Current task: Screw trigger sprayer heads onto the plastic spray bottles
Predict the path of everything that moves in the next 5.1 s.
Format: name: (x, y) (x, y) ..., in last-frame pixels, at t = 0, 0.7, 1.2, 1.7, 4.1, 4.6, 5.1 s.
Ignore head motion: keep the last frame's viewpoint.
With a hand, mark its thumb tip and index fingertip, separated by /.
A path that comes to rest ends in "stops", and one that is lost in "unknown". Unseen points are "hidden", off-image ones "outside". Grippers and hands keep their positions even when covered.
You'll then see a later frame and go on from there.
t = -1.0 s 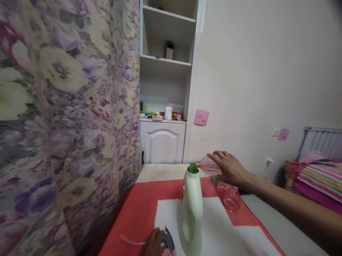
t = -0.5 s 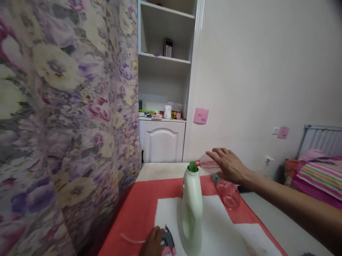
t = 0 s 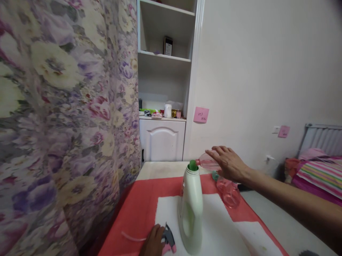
clear pink spray bottle: (211, 162) (211, 160) (210, 159) (210, 158) (202, 157) (205, 157) (226, 211)
left hand: (161, 244)/(165, 231) (162, 241)/(165, 230) (162, 242)/(165, 230) (162, 242)/(165, 230) (165, 240)/(168, 231) (163, 239)/(168, 229) (166, 239)/(170, 229)
right hand: (221, 167)/(207, 151) (220, 166)/(206, 151) (220, 165)/(206, 151) (221, 163)/(205, 150) (209, 158)/(196, 154) (214, 157)/(200, 152) (227, 220)/(223, 194)

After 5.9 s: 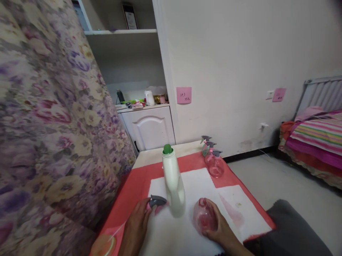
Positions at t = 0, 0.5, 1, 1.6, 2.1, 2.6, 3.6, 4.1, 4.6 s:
grey and pink trigger sprayer head: (157, 202) (172, 176) (191, 171) (200, 170) (206, 189) (207, 197) (207, 196) (208, 197) (208, 193)
left hand: (151, 208)/(151, 200) (174, 186)/(171, 178) (197, 179)/(192, 172) (201, 177)/(201, 172) (207, 195)/(206, 188) (207, 202)/(207, 197) (209, 204)/(202, 197) (209, 205)/(209, 196) (211, 203)/(209, 194)

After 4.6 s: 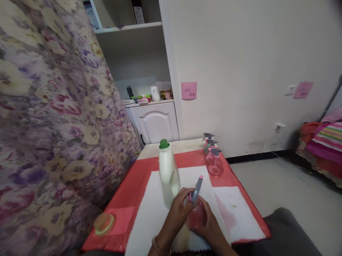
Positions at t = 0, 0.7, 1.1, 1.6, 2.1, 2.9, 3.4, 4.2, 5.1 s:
clear pink spray bottle: (197, 215) (196, 215) (197, 216) (197, 215) (195, 219) stops
grey and pink trigger sprayer head: (197, 191) (189, 190) stops
left hand: (198, 201)/(198, 191) (195, 199)/(193, 194) (194, 203)/(195, 194) (194, 202)/(196, 194) (194, 203)/(197, 195) (194, 210)/(194, 191) (193, 191)/(192, 191) (193, 191)/(190, 195) (193, 191)/(191, 196)
right hand: (195, 227)/(198, 197) (194, 226)/(198, 197) (194, 226)/(198, 196) (194, 226)/(198, 196) (200, 206)/(197, 192) (194, 203)/(190, 197) (192, 200)/(190, 197) stops

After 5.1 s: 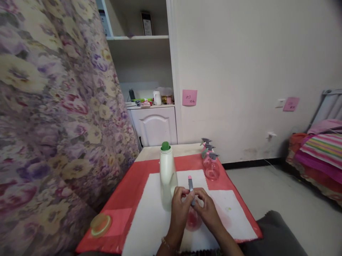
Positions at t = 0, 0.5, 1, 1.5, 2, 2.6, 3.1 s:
left hand: (193, 192)/(190, 197) (192, 192)/(191, 196) (193, 192)/(191, 196) (193, 192)/(191, 196) (192, 211)/(188, 197) (198, 224)/(185, 199) (188, 222)/(181, 202)
right hand: (192, 199)/(191, 196) (191, 201)/(192, 197) (192, 200)/(190, 194) (190, 201)/(190, 195) (200, 218)/(199, 204) (200, 223)/(200, 207) (202, 224)/(199, 209)

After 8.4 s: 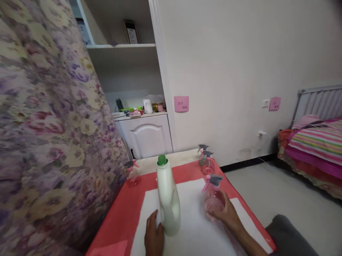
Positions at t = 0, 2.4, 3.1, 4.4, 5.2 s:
clear pink spray bottle with trigger head: (214, 201) (203, 242) (202, 241) (201, 240) (201, 234)
left hand: (159, 223)/(157, 211) (200, 227)/(201, 214) (201, 227)/(198, 216) (204, 229)/(197, 215) (200, 224)/(193, 213)
right hand: (211, 207)/(215, 190) outside/(199, 221) (200, 255)/(200, 222) (196, 253)/(199, 222) (197, 244)/(199, 221)

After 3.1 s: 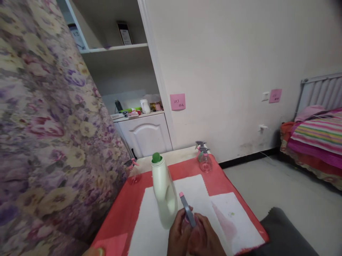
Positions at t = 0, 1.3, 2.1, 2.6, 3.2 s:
right hand: (193, 246)/(194, 216) (190, 244)/(193, 215) (191, 236)/(193, 214) (189, 245)/(193, 214) (191, 244)/(194, 216)

